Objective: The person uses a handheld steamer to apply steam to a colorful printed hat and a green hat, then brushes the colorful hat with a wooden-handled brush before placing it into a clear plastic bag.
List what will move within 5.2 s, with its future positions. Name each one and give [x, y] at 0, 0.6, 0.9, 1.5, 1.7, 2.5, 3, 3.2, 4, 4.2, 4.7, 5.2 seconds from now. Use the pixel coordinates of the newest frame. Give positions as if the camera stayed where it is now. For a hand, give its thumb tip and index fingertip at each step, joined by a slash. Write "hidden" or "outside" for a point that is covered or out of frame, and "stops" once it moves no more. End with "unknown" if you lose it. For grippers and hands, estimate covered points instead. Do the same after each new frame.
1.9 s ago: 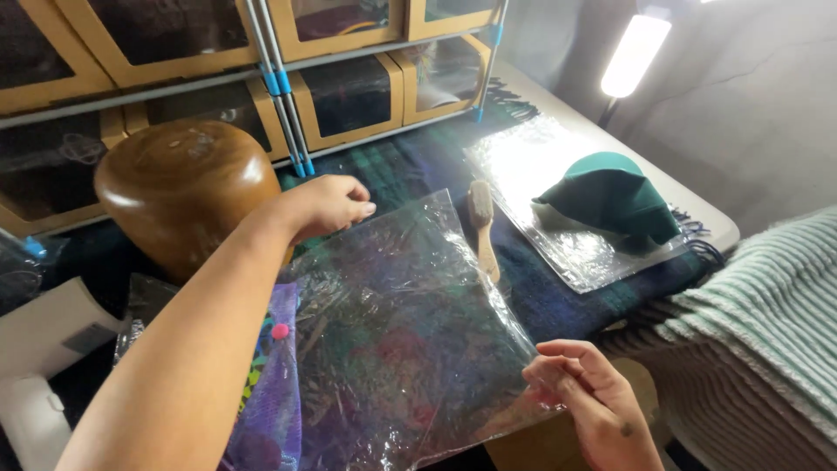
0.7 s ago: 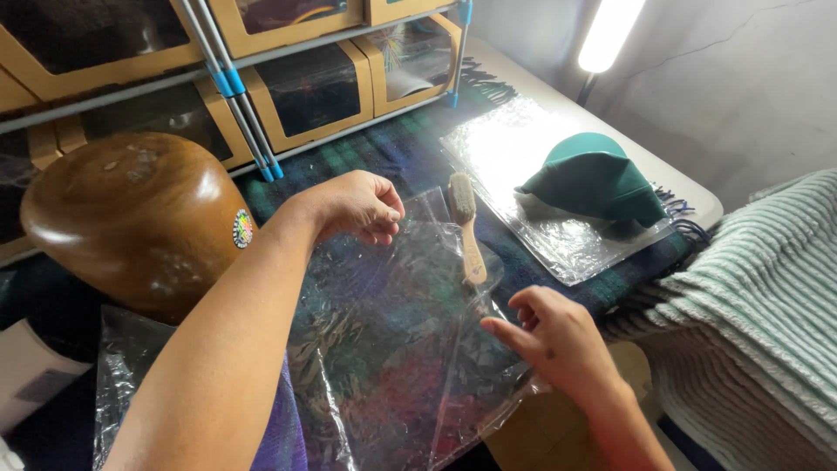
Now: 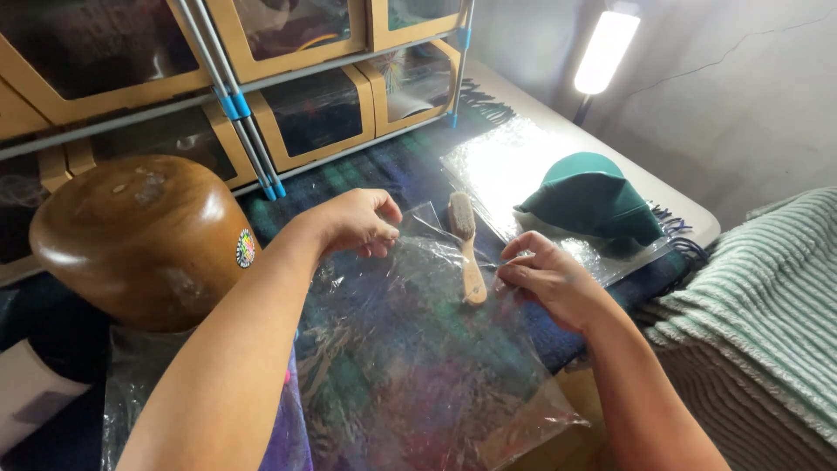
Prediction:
clear plastic bag: [366, 366] [360, 355] [374, 353] [376, 347] [381, 347] [388, 353] [381, 356] [378, 355] [386, 350] stops
left hand: [397, 233]/[400, 219] [421, 223]/[431, 195] [434, 223]/[446, 190] [438, 225]/[448, 193] [439, 216]/[445, 193] [436, 212]/[435, 206] [431, 216]/[431, 210] [435, 218]/[434, 209] [435, 199]/[456, 198] [440, 189]/[451, 191] stops
right hand: [505, 271]/[505, 257] [471, 247]/[462, 237] [479, 226]/[478, 235] [485, 207]/[482, 208] [513, 203]/[508, 218] [571, 323]/[554, 323] [617, 342]/[612, 349] [604, 380]/[597, 365] [609, 411]/[601, 400] [619, 409]/[616, 401] [607, 417]/[614, 399] [600, 429]/[584, 408]

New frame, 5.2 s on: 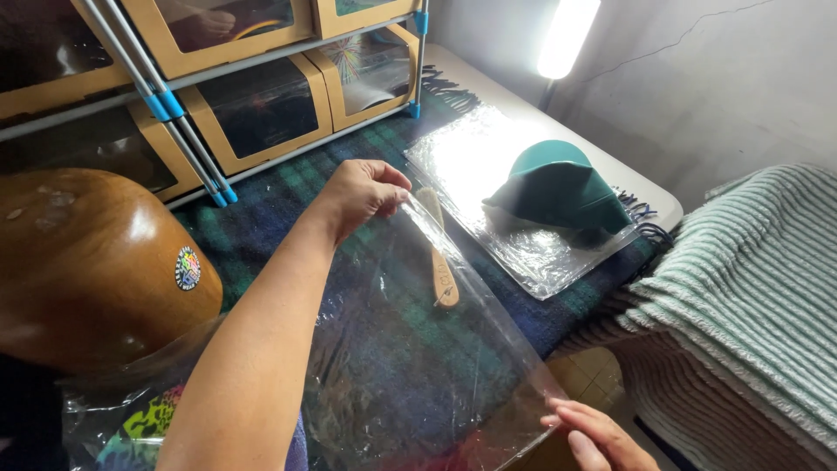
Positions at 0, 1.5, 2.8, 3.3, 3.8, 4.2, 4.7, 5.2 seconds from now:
clear plastic bag: [353, 366] [308, 282] outside outside outside outside outside outside
colorful leopard-print cap: [183, 438] [286, 416] outside outside outside outside outside outside
left hand: [410, 191]/[409, 191] [115, 164]/[117, 183] outside outside outside outside outside outside
right hand: [578, 434]/[562, 414] [537, 97]/[525, 109] [383, 323]/[358, 312] [355, 426]/[331, 344] [345, 384]/[347, 335] [356, 368]/[338, 318] [371, 462]/[367, 431] outside

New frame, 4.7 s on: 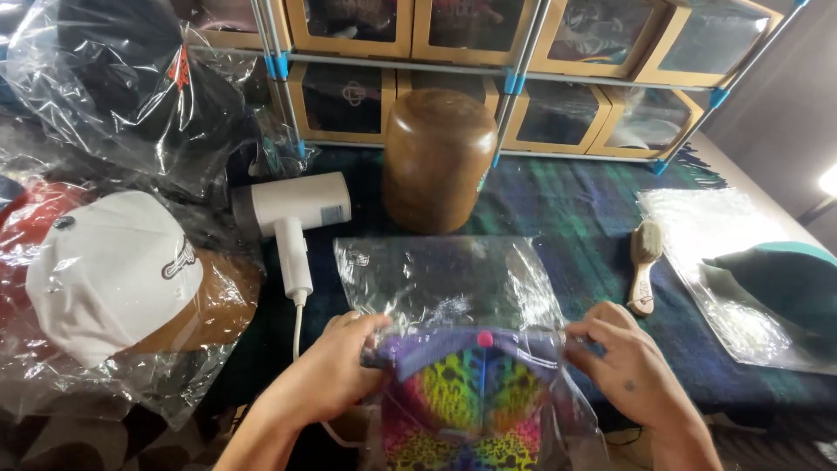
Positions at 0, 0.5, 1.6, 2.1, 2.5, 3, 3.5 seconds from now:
clear plastic bag: [468, 366] [524, 352] [455, 298] [448, 304] [450, 307] [442, 302] [440, 303]
colorful leopard-print cap: [471, 406] [517, 345] [455, 295] [453, 300] [450, 303] stops
left hand: [391, 370]/[396, 327] [383, 278]/[386, 281] [464, 290]/[422, 227] [465, 313]/[424, 238] [453, 265]/[404, 207] [451, 288]/[397, 228] [451, 287]/[400, 230]
right hand: [561, 353]/[561, 337] [613, 287]/[591, 273] [488, 302]/[517, 245] [480, 318]/[512, 259] [482, 288]/[526, 235] [469, 303]/[518, 255] [466, 303]/[515, 257]

